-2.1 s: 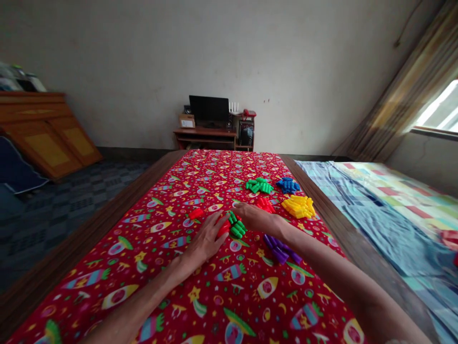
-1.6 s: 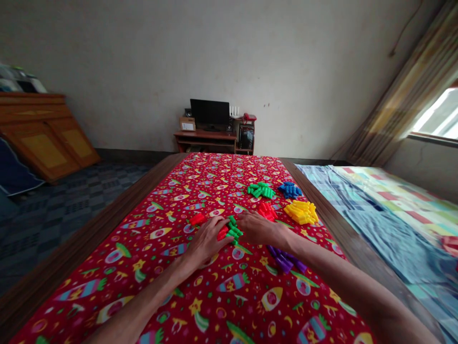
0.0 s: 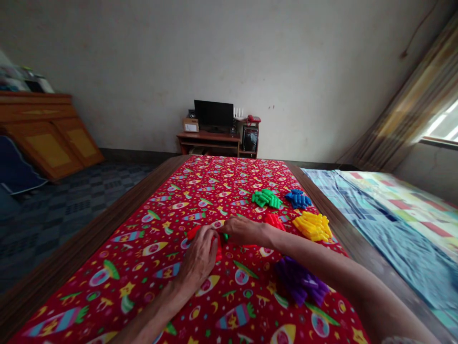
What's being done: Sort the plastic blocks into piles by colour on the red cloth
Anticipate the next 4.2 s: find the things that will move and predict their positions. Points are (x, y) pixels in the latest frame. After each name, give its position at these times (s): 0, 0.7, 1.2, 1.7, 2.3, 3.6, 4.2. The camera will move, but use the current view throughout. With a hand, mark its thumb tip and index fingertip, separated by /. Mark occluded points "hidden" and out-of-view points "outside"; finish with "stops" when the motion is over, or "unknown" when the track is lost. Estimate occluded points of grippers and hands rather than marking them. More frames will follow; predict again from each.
red plastic block: (193, 233) (193, 233) hidden hidden hidden (206, 251) (253, 212)
red plastic block: (218, 249) (218, 249) (218, 249) (212, 254) (269, 217) hidden hidden
green plastic block: (225, 235) (276, 201) hidden hidden hidden hidden hidden
left hand: (216, 238)/(220, 240) (217, 241)/(225, 241) (205, 229)/(210, 222) (211, 259)/(215, 241) (217, 253)/(223, 237) (212, 258)/(217, 238) (258, 217)/(259, 203)
right hand: (227, 241)/(224, 240) (274, 191)/(277, 199) (239, 238)/(235, 236) (225, 254)/(215, 246) (261, 222)/(255, 208) (290, 225)/(283, 221) (284, 244)/(286, 238)

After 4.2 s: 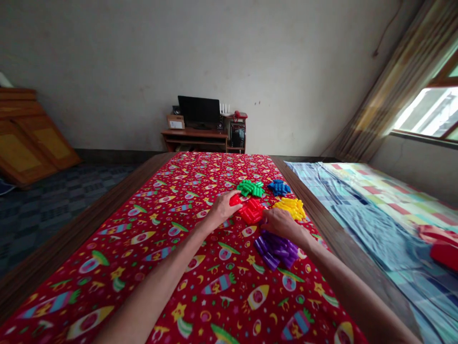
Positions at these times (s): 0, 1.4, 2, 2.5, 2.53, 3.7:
left hand: (240, 205)/(241, 193) (233, 205)/(238, 195) (222, 212)/(227, 195) (174, 223)/(184, 215) (174, 223)/(184, 216) (180, 227)/(192, 220)
right hand: (264, 226)/(266, 222) (274, 208)/(270, 209) (251, 210)/(252, 218) (187, 290)/(192, 281) (188, 285)/(192, 276) (193, 271)/(194, 260)

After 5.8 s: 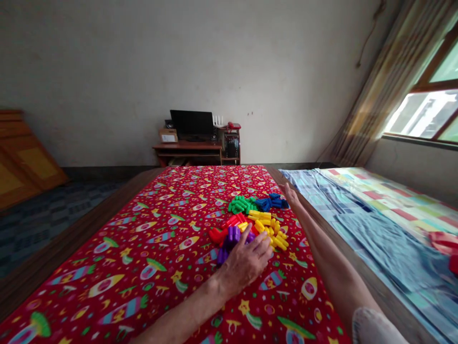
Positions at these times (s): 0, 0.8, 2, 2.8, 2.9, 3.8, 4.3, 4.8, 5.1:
pile of mixed colour plastic blocks: (250, 225) (216, 226) (129, 286) (116, 296) (110, 299) (90, 333) (96, 291) (117, 298) (119, 292)
left hand: (269, 261)/(274, 251) (233, 244)/(235, 244) (183, 306)/(189, 299) (82, 297)/(89, 263) (74, 296)/(80, 262) (93, 331)/(120, 277) (96, 325)/(104, 282) (142, 255)/(151, 237) (113, 227)/(126, 219)
right hand: (286, 180)/(276, 186) (233, 190)/(228, 199) (178, 231)/(172, 231) (141, 296)/(142, 256) (144, 262)/(143, 240) (154, 312)/(153, 264) (139, 291)/(121, 276) (160, 286)/(158, 261) (167, 266)/(165, 251)

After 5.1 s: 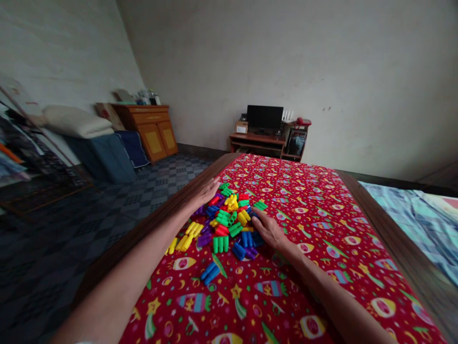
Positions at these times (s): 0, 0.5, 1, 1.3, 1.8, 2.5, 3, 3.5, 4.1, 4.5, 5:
pile of mixed colour plastic blocks: (223, 222) (224, 222) (234, 213) (238, 215) (244, 211) (277, 232) (278, 234) (287, 241) (281, 238) (277, 245) (272, 247)
left hand: (222, 183)/(223, 181) (206, 213)/(210, 199) (210, 203)/(214, 195) (219, 236)/(217, 212) (217, 187)/(219, 183) (258, 177)/(262, 180) (290, 194)/(291, 200) (264, 257)/(277, 228) (261, 213)/(265, 205) (259, 201)/(262, 196) (258, 199)/(263, 202)
right hand: (252, 219)/(247, 210) (244, 251)/(238, 227) (223, 233)/(221, 227) (252, 251)/(250, 223) (278, 199)/(273, 193) (313, 191)/(297, 197) (305, 195)/(291, 193) (312, 209)/(300, 206) (306, 237)/(303, 222) (286, 248)/(278, 227) (304, 216)/(302, 208)

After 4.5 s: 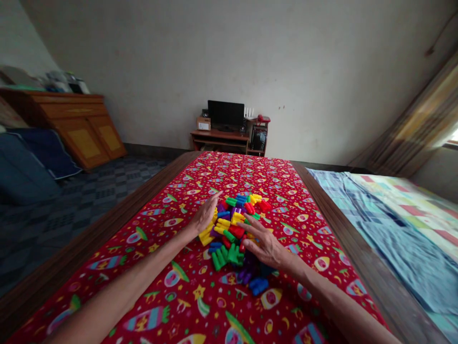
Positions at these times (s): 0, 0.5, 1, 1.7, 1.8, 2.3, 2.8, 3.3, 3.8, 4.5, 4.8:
red plastic block: (264, 206) (264, 202) (294, 189) stops
red plastic block: hidden (251, 209) (251, 209) (251, 209) (251, 209) (278, 183) (286, 183) stops
green plastic block: hidden hidden hidden hidden hidden hidden hidden (246, 197) (246, 197) (249, 193) (267, 188)
right hand: (246, 237)/(239, 220) (264, 206)/(263, 198) (291, 187)/(294, 190) (255, 201)/(253, 201) (252, 202)/(251, 202) (275, 187)/(275, 183) (282, 182)/(281, 185) (252, 204)/(249, 205) (298, 192)/(297, 192) (252, 199)/(246, 190) (263, 189)/(263, 181)

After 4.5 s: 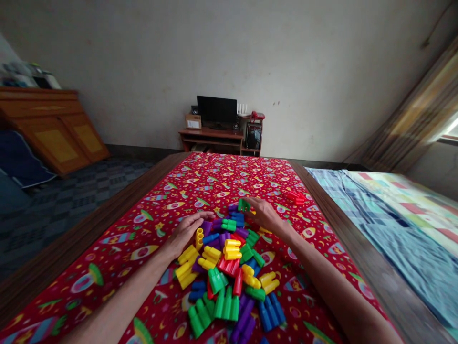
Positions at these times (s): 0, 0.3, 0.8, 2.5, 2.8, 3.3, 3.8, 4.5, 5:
green plastic block: (244, 205) (266, 198) stops
green plastic block: (229, 225) (229, 225) (239, 207) hidden hidden hidden hidden hidden hidden
green plastic block: (252, 238) (252, 238) (252, 238) (262, 195) stops
green plastic block: (245, 253) (245, 253) (245, 253) (245, 253) (245, 253) (247, 251) (271, 194) stops
green plastic block: (258, 259) (258, 259) (258, 259) (258, 259) (258, 259) (258, 259) (258, 259) (258, 259) (259, 223)
left hand: (206, 219)/(212, 217) (207, 219)/(213, 217) (206, 218)/(212, 215) (204, 215)/(214, 217) (196, 211)/(208, 213) stops
right hand: (248, 212)/(241, 201) (261, 199)/(261, 189) (236, 211)/(234, 215) (267, 197)/(261, 193) (265, 195)/(265, 192) (245, 261)/(243, 252) (275, 195)/(269, 192) (269, 211)/(267, 216) (256, 215)/(254, 214)

